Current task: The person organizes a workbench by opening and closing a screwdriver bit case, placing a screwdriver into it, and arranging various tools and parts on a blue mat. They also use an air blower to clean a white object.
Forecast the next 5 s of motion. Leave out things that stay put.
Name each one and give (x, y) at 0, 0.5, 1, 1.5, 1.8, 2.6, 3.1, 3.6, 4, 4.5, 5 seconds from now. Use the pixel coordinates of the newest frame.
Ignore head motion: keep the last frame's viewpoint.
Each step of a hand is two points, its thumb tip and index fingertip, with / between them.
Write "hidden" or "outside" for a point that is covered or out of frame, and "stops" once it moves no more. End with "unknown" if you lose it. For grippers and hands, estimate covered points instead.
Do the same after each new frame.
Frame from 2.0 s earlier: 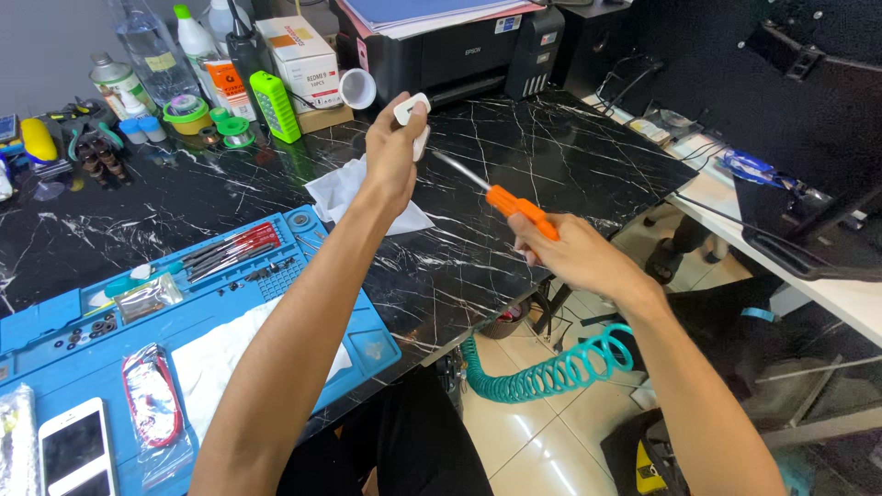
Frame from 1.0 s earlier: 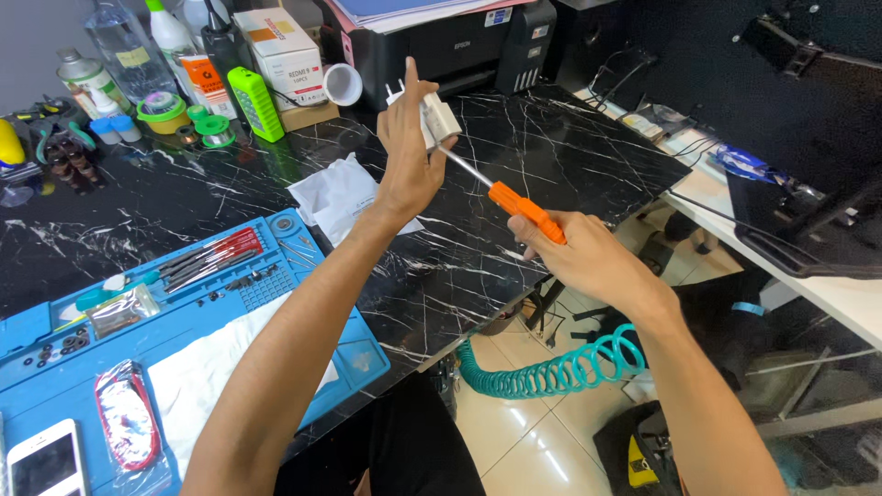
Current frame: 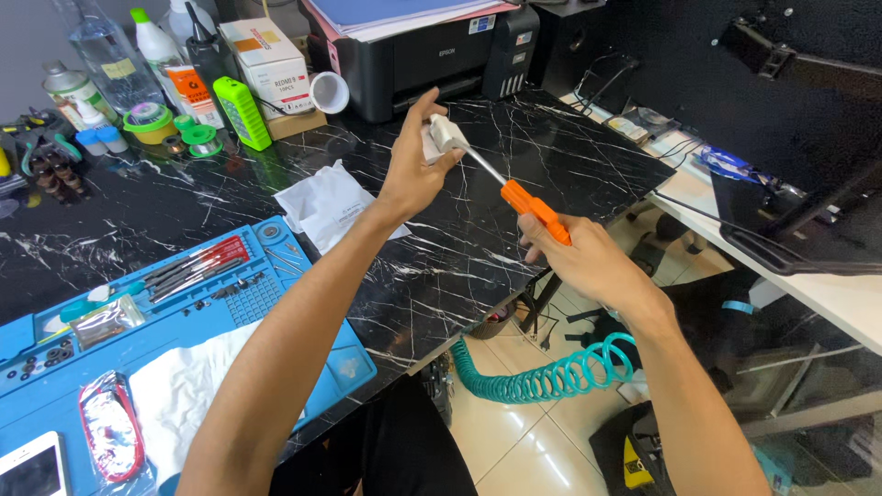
orange air blow gun with coiled teal hose: (529, 208) (530, 212) (542, 185) (523, 136) (547, 126) (535, 145) (524, 171) (514, 177) (476, 183) (425, 153) (416, 155)
white USB wall charger: (444, 136) (446, 128) (449, 132) (471, 135) (494, 139) (441, 105) (413, 103) (397, 117) (343, 136) (294, 138) (308, 130)
left hand: (460, 151)/(438, 91) (461, 140)/(436, 80) (457, 125)/(453, 103) (480, 114)/(464, 108) (517, 148)/(489, 126) (458, 118)/(433, 96) (431, 113)/(408, 88) (418, 121)/(391, 100) (357, 142)/(330, 121) (311, 158)/(274, 130) (309, 147)/(298, 132)
right hand: (522, 214)/(522, 255) (523, 219)/(546, 261) (526, 194)/(527, 224) (492, 132)/(494, 169) (515, 133)/(516, 156) (529, 146)/(510, 213) (508, 171)/(535, 228) (492, 185)/(499, 243) (452, 189)/(488, 227) (415, 173)/(451, 183) (407, 168)/(444, 162)

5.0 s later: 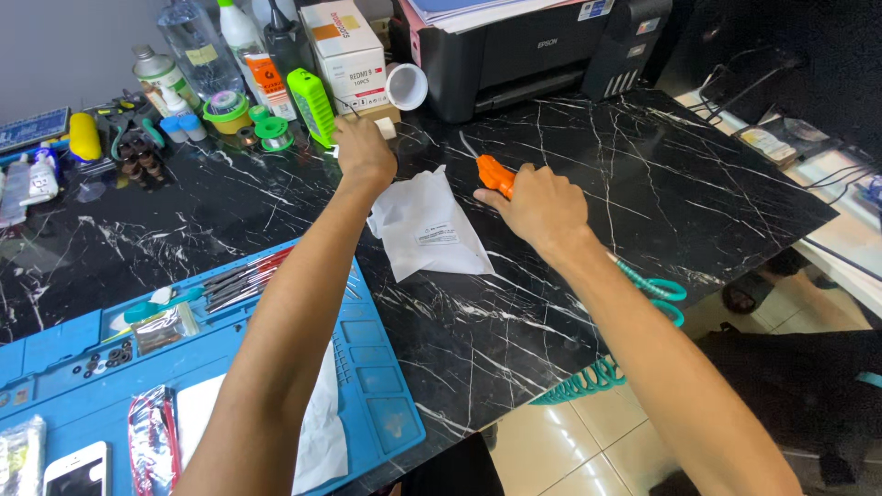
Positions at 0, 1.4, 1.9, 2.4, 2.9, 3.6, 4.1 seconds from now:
orange air blow gun with coiled teal hose: (496, 175) (508, 188) (509, 188) (505, 188) (516, 183) (511, 187) (521, 181)
left hand: (377, 149)/(367, 131) (396, 160)/(383, 141) (382, 155)/(384, 131) (382, 140)/(373, 116) (451, 25)/(450, 2) outside unknown
right hand: (484, 192)/(529, 185) (498, 206)/(535, 190) (498, 207)/(535, 186) (498, 211)/(532, 186) (496, 201)/(543, 195) (499, 208)/(536, 196) (504, 196)/(550, 191)

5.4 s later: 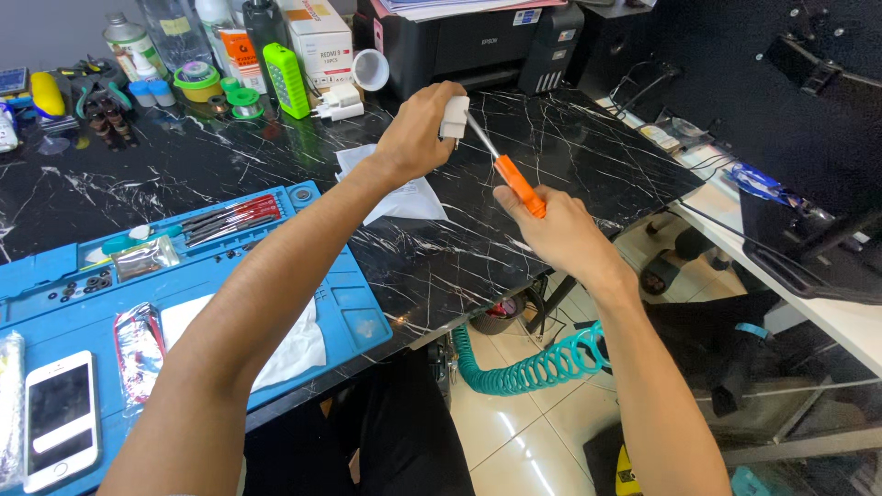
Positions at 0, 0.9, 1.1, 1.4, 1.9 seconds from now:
orange air blow gun with coiled teal hose: (517, 183) (577, 19) outside (469, 119) (476, 152)
white USB wall charger: (453, 117) (428, 108) (416, 106) (385, 111) (393, 116)
left hand: (451, 136)/(464, 98) (437, 129)/(438, 84) (431, 126)/(427, 86) (397, 137)/(389, 105) (403, 118)/(396, 117)
right hand: (494, 192)/(515, 226) (542, 59)/(586, 43) (492, 32)/(533, 6) (461, 140)/(495, 119) (462, 164)/(494, 146)

